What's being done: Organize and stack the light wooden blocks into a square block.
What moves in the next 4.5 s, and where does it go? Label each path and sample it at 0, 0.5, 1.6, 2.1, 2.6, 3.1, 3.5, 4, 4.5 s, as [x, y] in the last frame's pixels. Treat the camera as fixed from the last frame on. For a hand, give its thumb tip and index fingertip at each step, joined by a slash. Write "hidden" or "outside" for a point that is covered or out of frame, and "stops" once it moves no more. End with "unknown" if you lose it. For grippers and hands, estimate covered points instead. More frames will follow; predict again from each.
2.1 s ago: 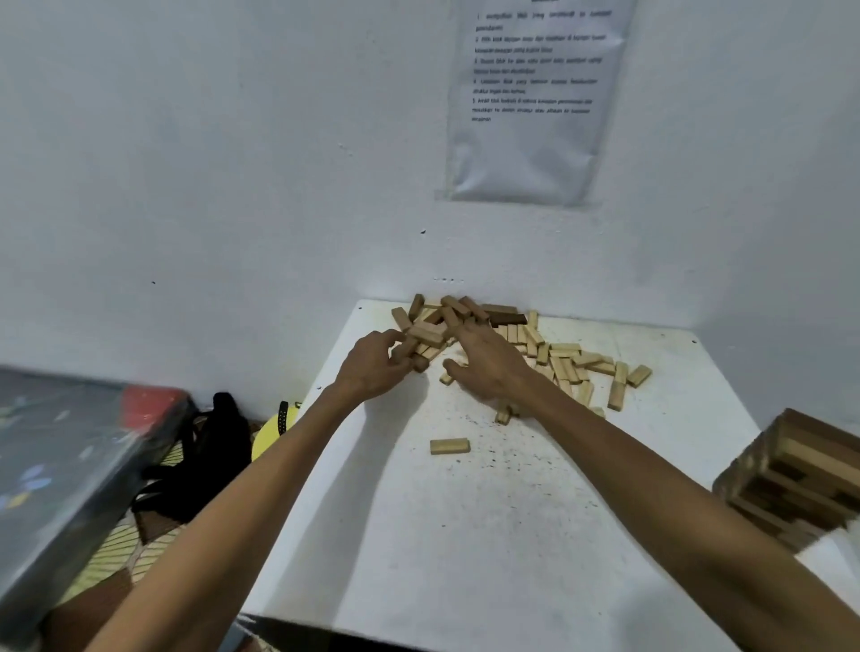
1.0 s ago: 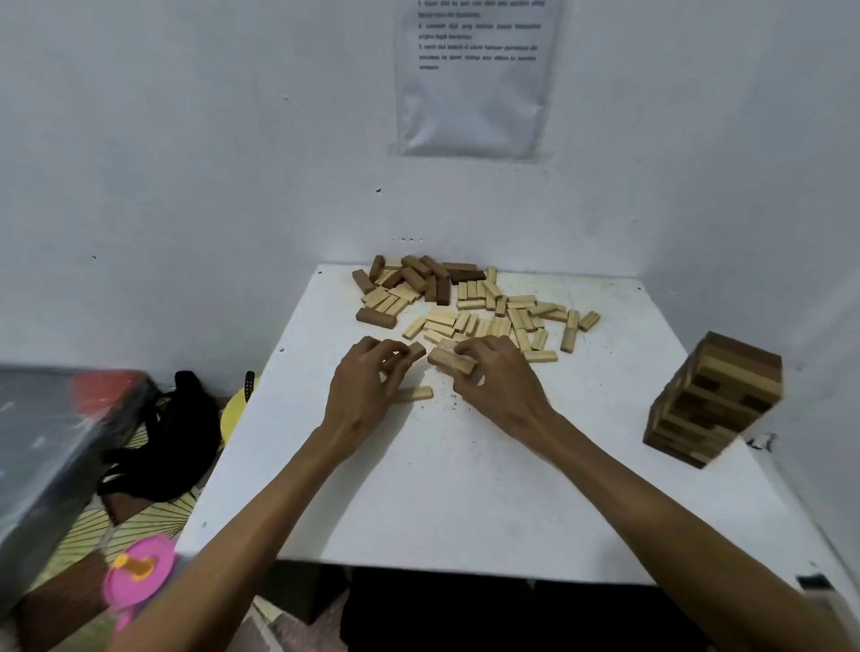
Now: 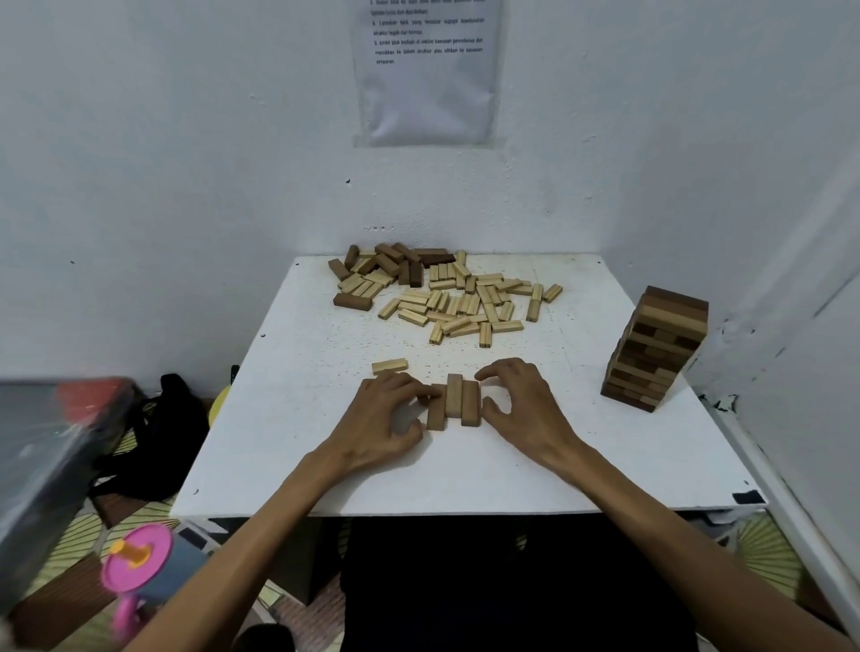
brown wooden block: [437, 407] [438, 396] [488, 336] [602, 290] [658, 293] [661, 295] [659, 296] [654, 300] [653, 300]
tan wooden block: [454, 395] [454, 394] [507, 336] [624, 293] [681, 298] [682, 299] [683, 300] [677, 305] [676, 306]
brown wooden block: [470, 402] [471, 396] [528, 337] [651, 295] [708, 303] [708, 304] [708, 305] [702, 310] [701, 311]
left hand: [422, 423]/[437, 394] [442, 416]/[443, 365] [494, 356]/[500, 324] [605, 308]/[618, 278] [663, 312]/[677, 280] [667, 315]/[674, 265] [664, 317]/[674, 268] [649, 333]/[660, 277] [645, 334]/[656, 276]
right hand: [485, 402]/[477, 378] [464, 424]/[461, 370] [514, 357]/[516, 324] [632, 310]/[635, 277] [681, 321]/[690, 280] [683, 322]/[691, 279] [684, 322]/[692, 281] [684, 341]/[702, 283] [685, 339]/[703, 282]

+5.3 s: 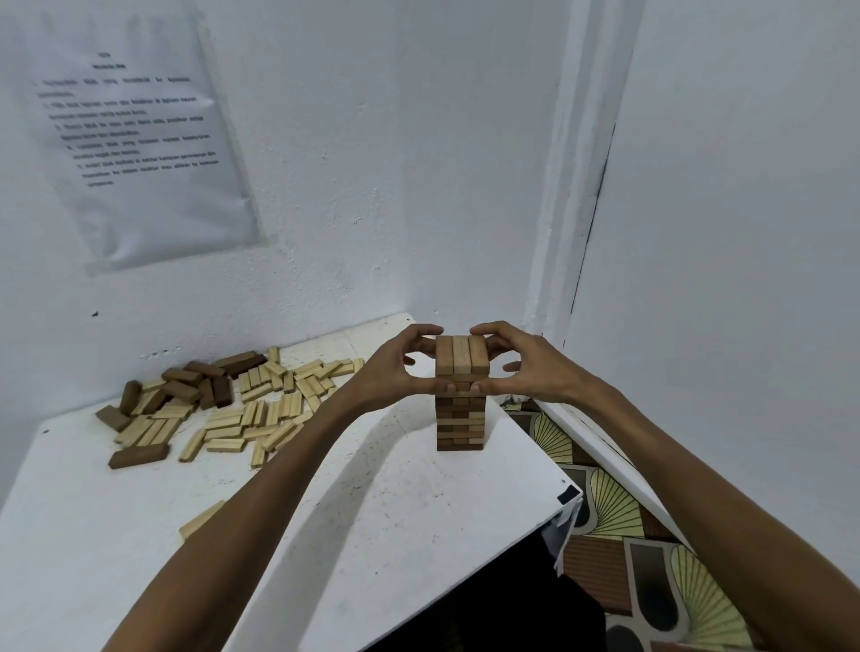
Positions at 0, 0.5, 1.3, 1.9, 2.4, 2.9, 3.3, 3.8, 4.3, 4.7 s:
brown wooden block: [138, 456] [138, 456] [138, 456] [138, 456] [134, 454] [129, 453] [139, 454] [158, 463] [242, 560] [241, 529]
dark brown wooden block: [222, 390] [222, 390] [222, 390] [222, 390] [222, 390] [218, 390] [210, 390] [231, 394] [303, 500] [307, 508]
brown wooden block: [207, 393] [207, 393] [207, 393] [207, 393] [207, 393] [207, 393] [211, 400] [216, 409] [287, 521] [297, 531]
left hand: [453, 386]/[442, 334] [457, 370]/[442, 321] [446, 352]/[436, 321] [322, 371]/[317, 346] [177, 445]/[167, 422] [159, 443]/[123, 445] [150, 451]/[123, 457] [171, 463]/[153, 456] [249, 571]/[240, 547] [237, 557]/[245, 523]
right hand: [474, 386]/[473, 330] [472, 373]/[474, 320] [469, 355]/[473, 313] [353, 372]/[345, 333] [228, 425]/[216, 395] [209, 411]/[204, 389] [198, 405]/[191, 362] [218, 416]/[233, 404] [305, 531]/[301, 507] [310, 538]/[304, 496]

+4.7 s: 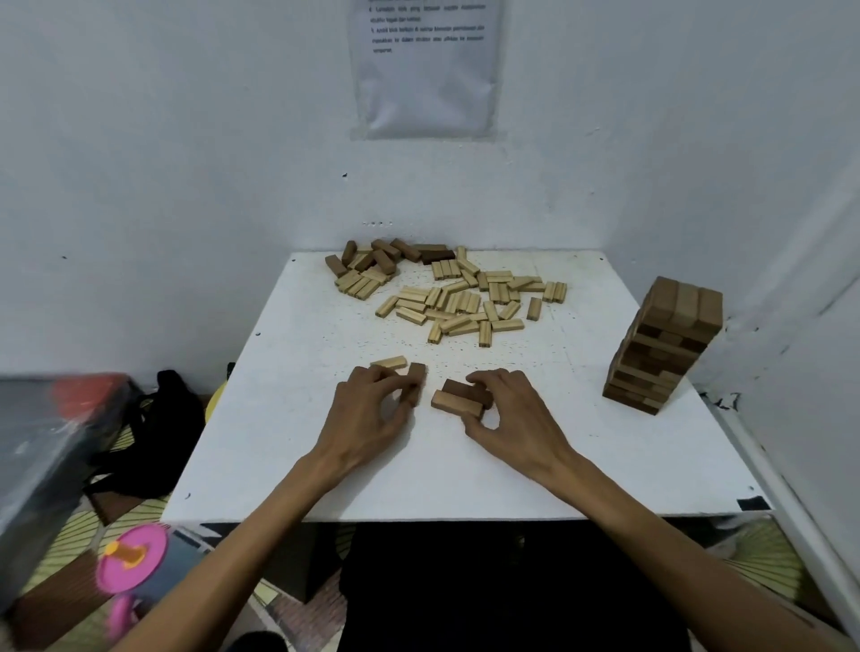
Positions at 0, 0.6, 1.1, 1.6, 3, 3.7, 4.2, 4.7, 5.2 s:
brown wooden block: [414, 383] [446, 385] [447, 383] [447, 383] [476, 331] [657, 264] [700, 274] [696, 279] [696, 282]
dark brown wooden block: [466, 391] [453, 397] [448, 397] [449, 396] [475, 340] [651, 276] [693, 286] [689, 291] [691, 293]
brown wooden block: [457, 405] [450, 414] [449, 413] [450, 412] [474, 354] [650, 287] [690, 298] stops
left hand: [408, 401]/[419, 380] [451, 429]/[438, 365] [442, 420]/[437, 381] [444, 420]/[437, 375] [456, 369]/[456, 339] [629, 298]/[639, 265] [661, 305]/[677, 274] stops
right hand: [466, 415]/[469, 380] [462, 419]/[465, 366] [464, 419]/[456, 373] [463, 419]/[456, 369] [494, 365]/[489, 335] [674, 301]/[670, 268] [717, 313]/[714, 282] stops

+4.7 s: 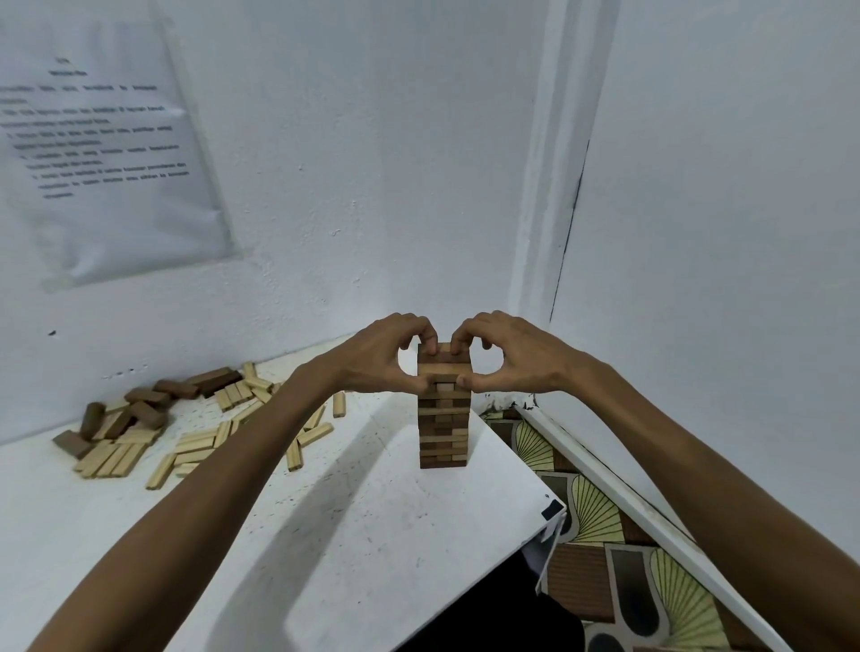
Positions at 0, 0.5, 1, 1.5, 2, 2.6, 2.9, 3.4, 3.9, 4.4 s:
brown wooden block: [176, 389] [176, 389] [176, 389] [176, 389] [176, 389] [176, 389] [176, 389] [173, 387] [179, 388] [197, 387]
left hand: [427, 383]/[429, 353] [427, 384]/[430, 354] [432, 381]/[432, 348] [413, 334]/[414, 330] [329, 351]/[321, 330] [138, 413]/[120, 389] [134, 416]/[119, 398] [140, 409]/[144, 409] [169, 398]/[143, 386] [170, 397]/[143, 381]
right hand: [461, 379]/[454, 351] [462, 379]/[456, 351] [460, 384]/[458, 347] [464, 328]/[463, 315] [359, 342]/[365, 296] [183, 408]/[174, 370] [175, 399]/[167, 371] [185, 397]/[187, 382] [190, 397]/[189, 383] [200, 398]/[196, 381]

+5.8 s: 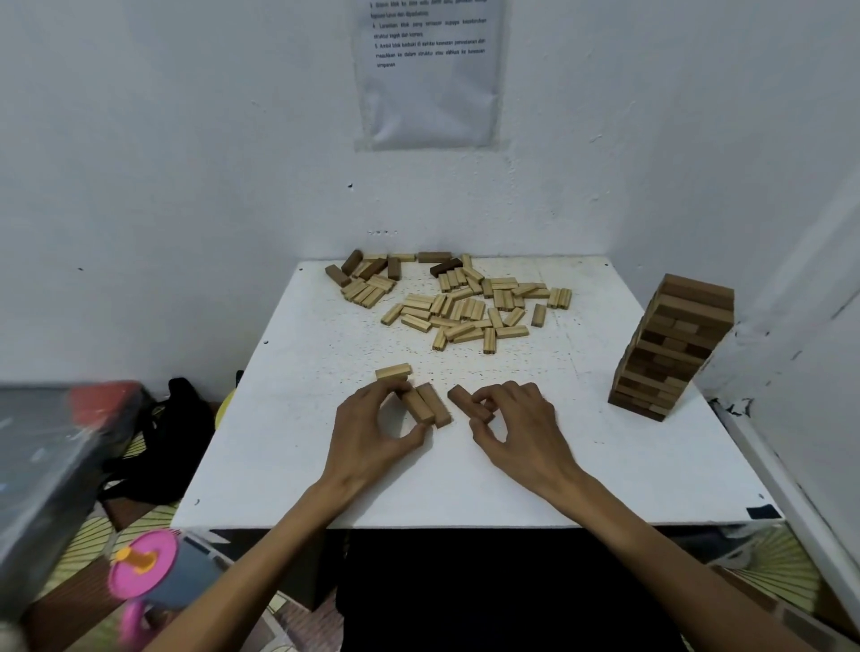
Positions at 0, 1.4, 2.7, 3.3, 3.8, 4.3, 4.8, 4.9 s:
tan wooden block: [417, 406] [431, 410] [627, 257] [679, 281] stops
brown wooden block: [434, 405] [448, 408] [652, 262] [702, 286] stops
brown wooden block: [469, 403] [467, 408] [683, 262] [738, 289] [737, 291] [739, 290] stops
left hand: [424, 427]/[411, 388] [449, 429]/[445, 393] [637, 273]/[645, 248] [687, 304]/[696, 245] [683, 308]/[695, 249] [686, 307]/[694, 252] [684, 242]/[676, 244] [679, 247]/[674, 242]
right hand: [478, 421]/[476, 405] [458, 422]/[451, 389] [659, 275]/[664, 251] [713, 305]/[718, 258] [713, 310]/[719, 264] [714, 309]/[718, 265] [750, 274]/[737, 250] [732, 276]/[729, 246]

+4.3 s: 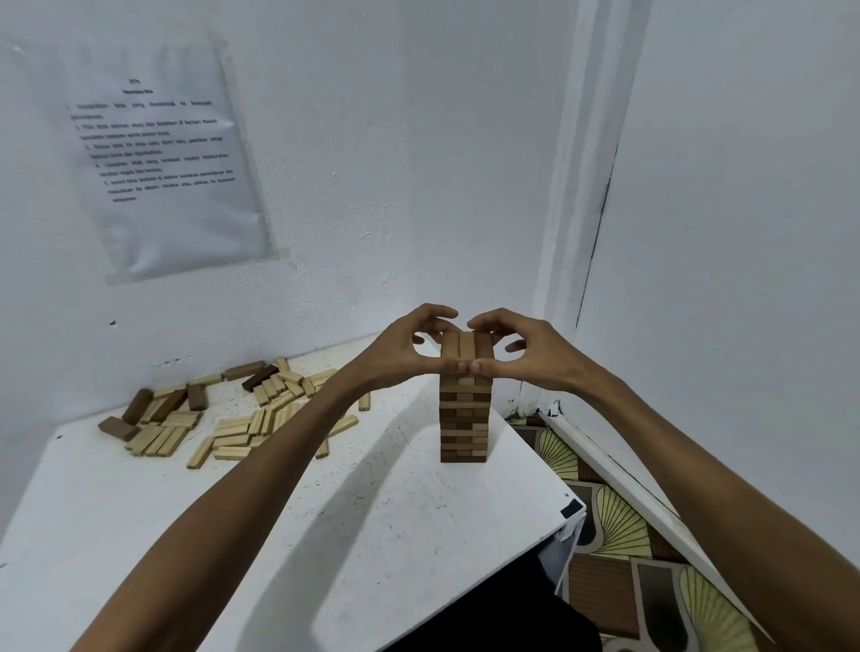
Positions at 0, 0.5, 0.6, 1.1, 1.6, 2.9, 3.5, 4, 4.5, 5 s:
brown wooden block: [118, 429] [118, 429] [118, 429] [118, 429] [118, 429] [104, 427] [129, 412] [124, 408] [205, 504] [243, 567]
brown wooden block: [137, 406] [137, 406] [137, 406] [137, 406] [137, 406] [137, 406] [137, 403] [136, 397] [214, 496] [259, 556]
brown wooden block: [198, 397] [198, 397] [198, 397] [198, 397] hidden [200, 398] [206, 398] [211, 402] [271, 492] [302, 557]
left hand: [461, 365]/[455, 319] [436, 319]/[440, 315] [435, 323]/[438, 314] [356, 341]/[368, 332] [243, 399]/[246, 381] [119, 429]/[102, 416] [144, 407]/[149, 400] [140, 397]/[141, 380] [212, 507]/[217, 480] [265, 544]/[265, 547]
right hand: [476, 363]/[471, 326] [486, 333]/[479, 312] [476, 336]/[473, 311] [392, 339]/[387, 307] [293, 382]/[282, 347] [210, 409]/[185, 393] [208, 409]/[188, 385] [209, 421]/[193, 381] [278, 518]/[246, 460] [304, 584]/[279, 518]

